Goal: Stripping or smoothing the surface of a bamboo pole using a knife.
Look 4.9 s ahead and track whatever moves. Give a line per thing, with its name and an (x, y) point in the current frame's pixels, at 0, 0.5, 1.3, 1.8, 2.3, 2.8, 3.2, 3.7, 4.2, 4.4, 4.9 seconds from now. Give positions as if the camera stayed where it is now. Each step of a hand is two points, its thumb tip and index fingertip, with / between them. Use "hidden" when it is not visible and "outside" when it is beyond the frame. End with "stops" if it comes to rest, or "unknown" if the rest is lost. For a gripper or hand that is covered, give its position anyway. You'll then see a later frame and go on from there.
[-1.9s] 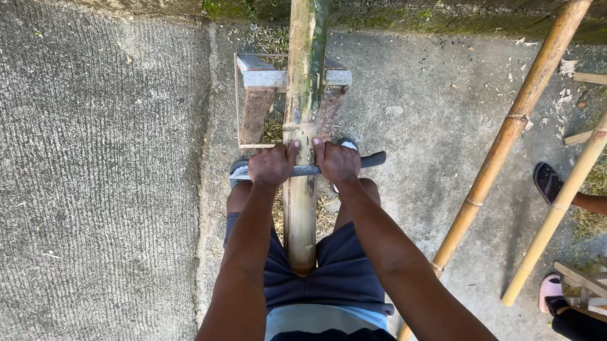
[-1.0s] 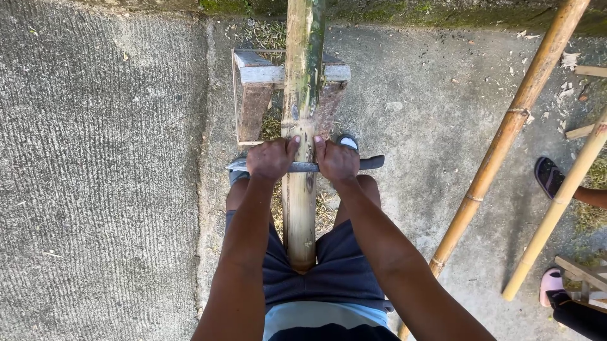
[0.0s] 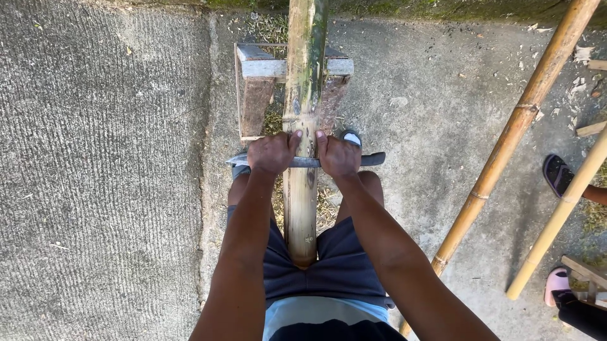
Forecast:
long machete knife with dark handle: (306, 162) (310, 129) (310, 148) (309, 179) (309, 180) (310, 181) (307, 180) (310, 180) stops
left hand: (299, 132)/(285, 147) (295, 106)/(287, 108) (288, 120)/(280, 128) (293, 150)/(283, 157) (296, 148)/(287, 154) (294, 150)/(285, 157) (297, 149)/(287, 155) (294, 152)/(282, 162) stops
right hand: (320, 132)/(326, 150) (322, 98)/(328, 113) (318, 119)/(328, 138) (320, 151)/(328, 165) (324, 153)/(329, 168) (323, 153)/(328, 167) (323, 153)/(327, 167) (322, 150)/(329, 163) stops

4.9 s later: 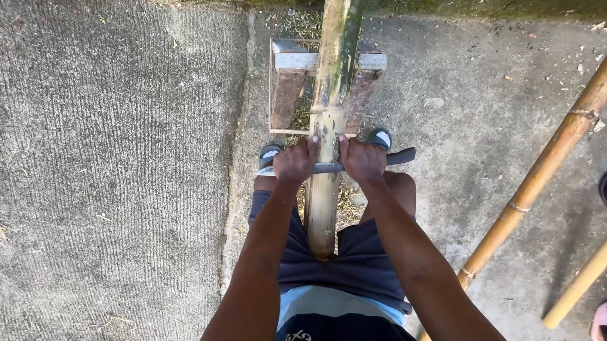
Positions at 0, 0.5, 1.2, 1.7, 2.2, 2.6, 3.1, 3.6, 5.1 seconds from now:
long machete knife with dark handle: (334, 167) (336, 168) (343, 139) (345, 126) (339, 132) (341, 110) (327, 124) (329, 122) (330, 140)
left hand: (315, 139)/(305, 150) (308, 152)/(295, 154) (361, 181)/(360, 168) (356, 182)/(351, 179) (357, 178)/(355, 171) (358, 180)/(350, 179) (360, 181)/(352, 175) (359, 181)/(357, 172) (364, 183)/(351, 178)
right hand: (343, 137)/(350, 153) (344, 176)/(359, 162) (345, 145)/(365, 146) (347, 135)/(367, 140) (340, 137)/(356, 142) (344, 120)/(359, 127) (331, 132)/(349, 140) (334, 131)/(350, 136) (340, 148)/(357, 147)

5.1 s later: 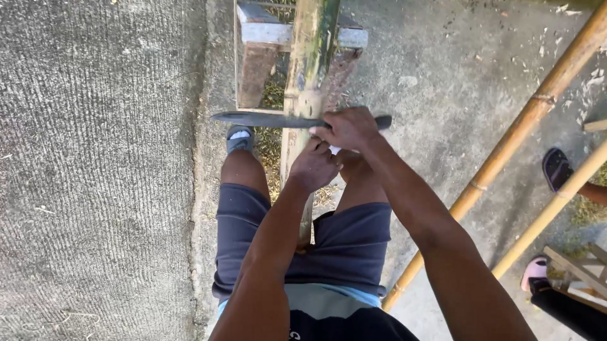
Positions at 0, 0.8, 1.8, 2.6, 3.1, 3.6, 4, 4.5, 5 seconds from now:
long machete knife with dark handle: (302, 122) (304, 94) (299, 123) (305, 100) (302, 88) (306, 87) (301, 117) (299, 120) (300, 113)
right hand: (313, 132)/(331, 129) (313, 106)/(330, 111) (307, 131)/(325, 127) (312, 113)/(323, 101) (312, 101)/(329, 103) (314, 100)/(333, 107) (313, 127)/(325, 121) (312, 131)/(329, 128) (319, 124)/(333, 121)

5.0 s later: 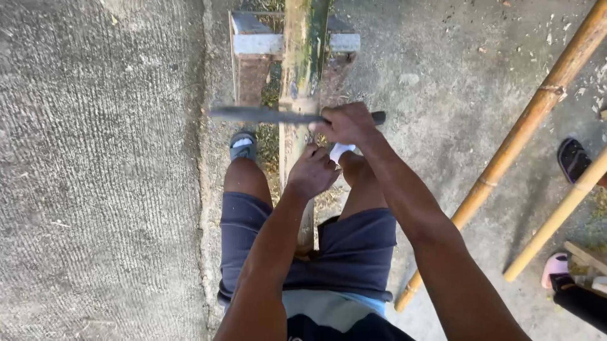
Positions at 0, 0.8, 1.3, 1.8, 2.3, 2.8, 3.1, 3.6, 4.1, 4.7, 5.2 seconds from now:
long machete knife with dark handle: (298, 118) (287, 110) (287, 89) (283, 81) (288, 72) (287, 69) (286, 69) (289, 69) (289, 65) (286, 59) (289, 56)
left hand: (339, 174)/(324, 170) (335, 174)/(325, 171) (335, 173)/(326, 168) (329, 174)/(334, 158) stops
right hand: (317, 128)/(331, 125) (303, 125)/(318, 119) (287, 99)/(315, 83) (280, 98)/(313, 88) (280, 97)/(317, 65) (276, 97)/(318, 63) (276, 97)/(318, 62) (279, 95)/(320, 61) (280, 95)/(320, 62) (280, 93)/(320, 59) (281, 93)/(320, 54)

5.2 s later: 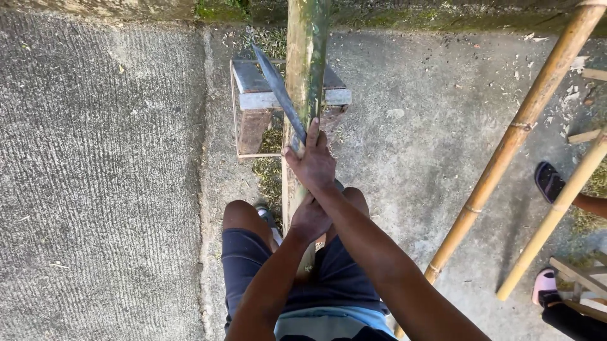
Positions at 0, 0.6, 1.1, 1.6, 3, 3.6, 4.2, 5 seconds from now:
long machete knife with dark handle: (295, 120) (295, 124) (297, 126) (296, 124) (300, 122) (302, 128) (312, 135) (327, 79)
left hand: (331, 215)/(335, 199) (331, 217)/(335, 203) (332, 217)/(333, 201) (331, 214)/(332, 202) (336, 209)/(335, 196) (338, 216)/(340, 198) (340, 215)/(332, 214) (308, 79)/(286, 71)
right hand: (288, 150)/(322, 118) (288, 153)/(321, 122) (288, 153)/(322, 124) (288, 151)/(321, 121) (292, 153)/(325, 123) (292, 154)/(325, 123) (319, 147)/(327, 120) (338, 89)/(348, 95)

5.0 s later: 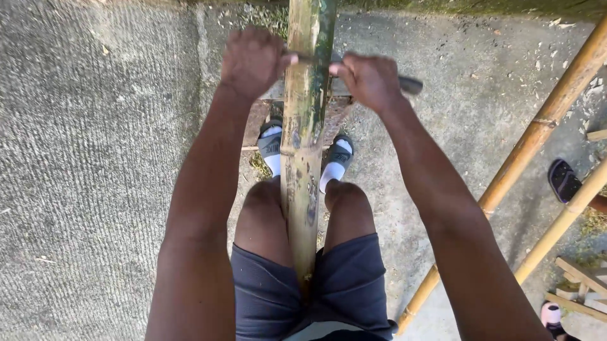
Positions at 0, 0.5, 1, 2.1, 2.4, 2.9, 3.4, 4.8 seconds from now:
long machete knife with dark handle: (321, 60) (316, 37) (316, 73) (310, 174) stops
left hand: (297, 59)/(270, 49) (303, 37)/(275, 11) (304, 75)/(275, 71) (299, 178)/(278, 168) (298, 175)/(276, 167) (297, 174)/(277, 164) (300, 176)/(280, 161) (298, 176)/(277, 167)
right hand: (333, 73)/(346, 79) (322, 40)/(345, 49) (322, 80)/(344, 91) (312, 178)/(331, 179) (312, 176)/(332, 180) (310, 177)/(329, 177) (309, 177)/(332, 182) (308, 178)/(330, 182)

